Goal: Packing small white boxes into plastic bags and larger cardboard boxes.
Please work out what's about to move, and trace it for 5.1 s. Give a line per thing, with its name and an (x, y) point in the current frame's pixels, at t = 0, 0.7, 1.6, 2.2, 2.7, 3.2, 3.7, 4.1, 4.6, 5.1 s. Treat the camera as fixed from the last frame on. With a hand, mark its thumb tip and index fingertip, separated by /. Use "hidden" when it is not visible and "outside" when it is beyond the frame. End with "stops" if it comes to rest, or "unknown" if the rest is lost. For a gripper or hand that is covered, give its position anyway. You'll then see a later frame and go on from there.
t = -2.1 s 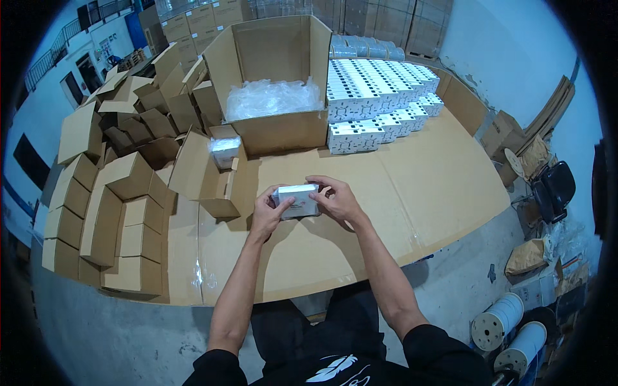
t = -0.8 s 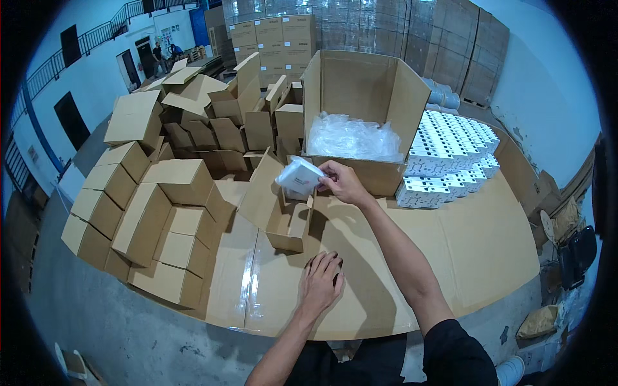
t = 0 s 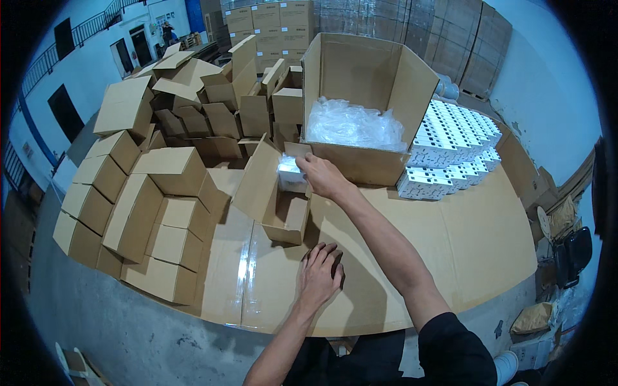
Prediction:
small white box with red logo: hidden hidden hidden (495, 139) (500, 148) (480, 196) (376, 223) (368, 214) (367, 218) (370, 218)
left hand: (339, 267)/(338, 253) (331, 268)/(333, 254) (340, 263)/(338, 253) (338, 271)/(340, 255) (337, 275)/(331, 260) (353, 250)/(353, 245) (348, 219)/(352, 215) (349, 220)/(344, 204) (345, 225)/(345, 209) (345, 223)/(339, 200)
right hand: (307, 176)/(304, 168) (338, 199)/(340, 177) (491, 160)/(496, 150) (493, 148)/(494, 134) (501, 154)/(504, 148) (476, 201)/(481, 192) (375, 234)/(379, 222) (377, 223)/(381, 217) (376, 228)/(382, 215) (373, 237)/(382, 216)

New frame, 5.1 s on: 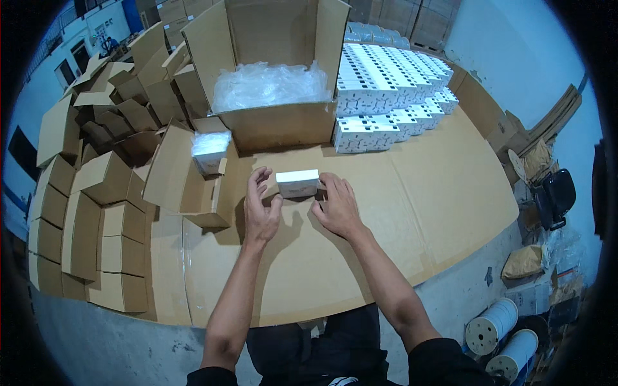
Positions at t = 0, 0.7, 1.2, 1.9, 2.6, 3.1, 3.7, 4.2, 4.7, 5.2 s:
clear plastic bag: hidden hidden (271, 63) (279, 200) (297, 228) (295, 221) (303, 209) (305, 212) (301, 211) (302, 219)
left hand: (277, 194)/(266, 170) (273, 83)/(271, 65) (269, 60)/(267, 60) (275, 195)/(277, 191) (281, 218)/(279, 221) (279, 217)/(275, 216) (299, 228)/(290, 230) (282, 218)/(286, 216) (284, 218)/(281, 215) (289, 224)/(287, 222)
right hand: (317, 204)/(323, 178) (317, 208)/(322, 185) (317, 209)/(323, 188) (326, 205)/(323, 202) (315, 221)/(316, 219) (311, 230)/(323, 219) (326, 225)/(332, 221) (324, 226)/(331, 220) (319, 232)/(325, 222) (304, 236)/(321, 209)

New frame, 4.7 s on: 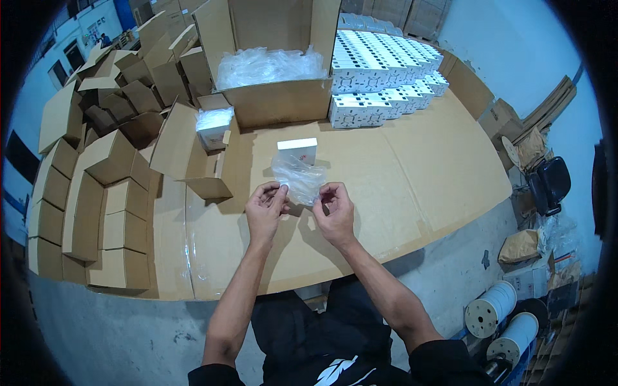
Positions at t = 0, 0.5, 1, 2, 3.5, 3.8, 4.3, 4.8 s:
clear plastic bag: (298, 179) (300, 187) (308, 196) (284, 201) (290, 203) (291, 204) (294, 198) (291, 196)
left hand: (283, 187)/(280, 185) (287, 193)/(285, 191) (278, 204)/(272, 202) (254, 181)/(267, 189) (302, 208)/(295, 195) (300, 207)/(295, 194) (301, 209)/(292, 192) (304, 215)/(295, 192)
right hand: (316, 201)/(322, 190) (302, 204)/(318, 178) (338, 176)/(330, 177) (305, 219)/(312, 216) (304, 182)/(305, 169) (300, 189)/(303, 182) (300, 194)/(295, 188) (301, 201)/(285, 186)

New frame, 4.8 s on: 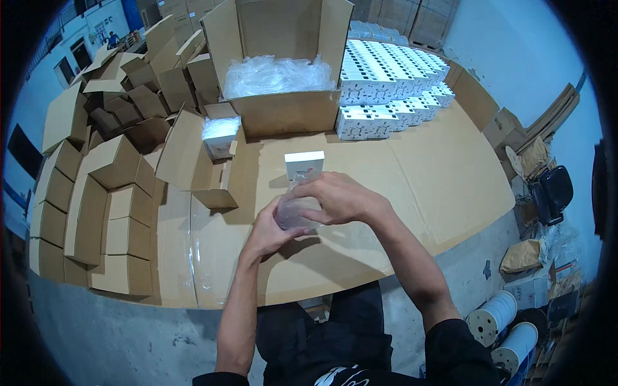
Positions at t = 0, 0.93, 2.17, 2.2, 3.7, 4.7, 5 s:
small white box with red logo: (304, 165) (303, 166) (307, 170) (306, 169) (297, 183) (301, 187) (303, 186)
clear plastic bag: (297, 208) (292, 200) (296, 202) (296, 201) (298, 177) (301, 183) (304, 183)
left hand: (310, 227)/(301, 204) (300, 225)/(290, 199) (301, 220)/(292, 194) (301, 220)/(291, 194) (276, 169)/(282, 169) (290, 178)/(290, 172) (287, 174)/(282, 177)
right hand: (307, 214)/(291, 199) (325, 166)/(325, 145) (329, 164)/(332, 160) (329, 165)/(332, 160) (313, 171)/(306, 164) (316, 176)/(311, 175) (315, 173)/(321, 175)

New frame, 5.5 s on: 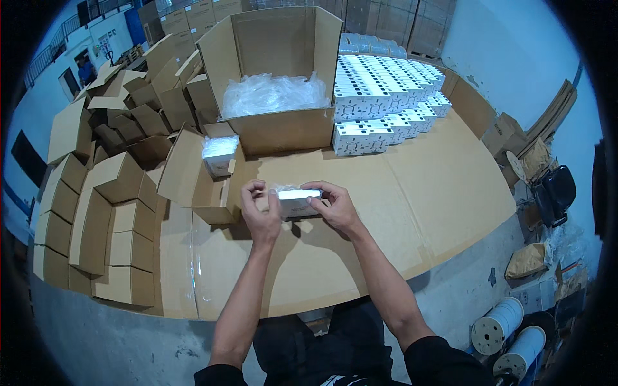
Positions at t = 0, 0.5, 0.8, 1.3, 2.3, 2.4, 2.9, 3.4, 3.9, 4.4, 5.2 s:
small white box with red logo: (298, 203) (300, 200) (300, 202) (270, 139) (223, 156) (223, 157) (218, 160) stops
clear plastic bag: (296, 201) (300, 200) (300, 202) (267, 140) (221, 156) (220, 157) stops
small white box with red logo: hidden hidden hidden hidden hidden hidden hidden hidden (447, 111) (443, 113) (423, 149)
left hand: (274, 189)/(266, 187) (299, 203)/(292, 186) (298, 204)/(294, 191) (288, 252)/(280, 231) (286, 243)/(284, 229) (286, 244)/(283, 230) (278, 246)/(279, 233) (266, 248)/(268, 234) (272, 245)/(271, 232) (267, 246)/(267, 233) (292, 211)/(290, 203)
right hand: (310, 202)/(302, 189) (318, 197)/(313, 183) (314, 198)/(307, 187) (291, 136)/(291, 131) (239, 157)/(228, 148) (236, 160)/(223, 151) (228, 173)/(225, 146) (403, 177)/(407, 175) (447, 121)/(445, 115) (450, 117)/(449, 108) (426, 156)/(428, 146)

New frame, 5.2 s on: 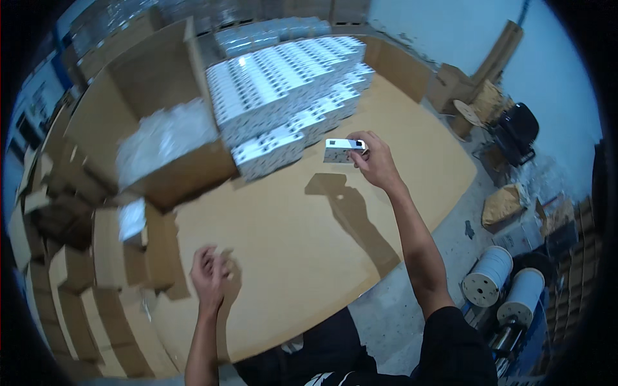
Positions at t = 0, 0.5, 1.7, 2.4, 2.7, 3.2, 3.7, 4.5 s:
small white box with red logo: (344, 150) (208, 235) stops
clear plastic bag: hidden hidden hidden hidden (167, 121) (140, 92) (175, 197) (224, 261)
left hand: (218, 258)/(215, 249) (193, 235)/(202, 226) (202, 240)/(182, 222) (154, 121)/(150, 111) (157, 123)/(157, 116) (138, 82)/(130, 87) (161, 185)/(161, 179) (202, 257)/(191, 246)
right hand: (351, 153)/(351, 141) (226, 236)/(220, 225) (244, 230)/(235, 209) (249, 235)/(241, 219) (253, 234)/(243, 217) (249, 230)/(243, 215) (258, 206)/(256, 201) (242, 244)/(242, 238)

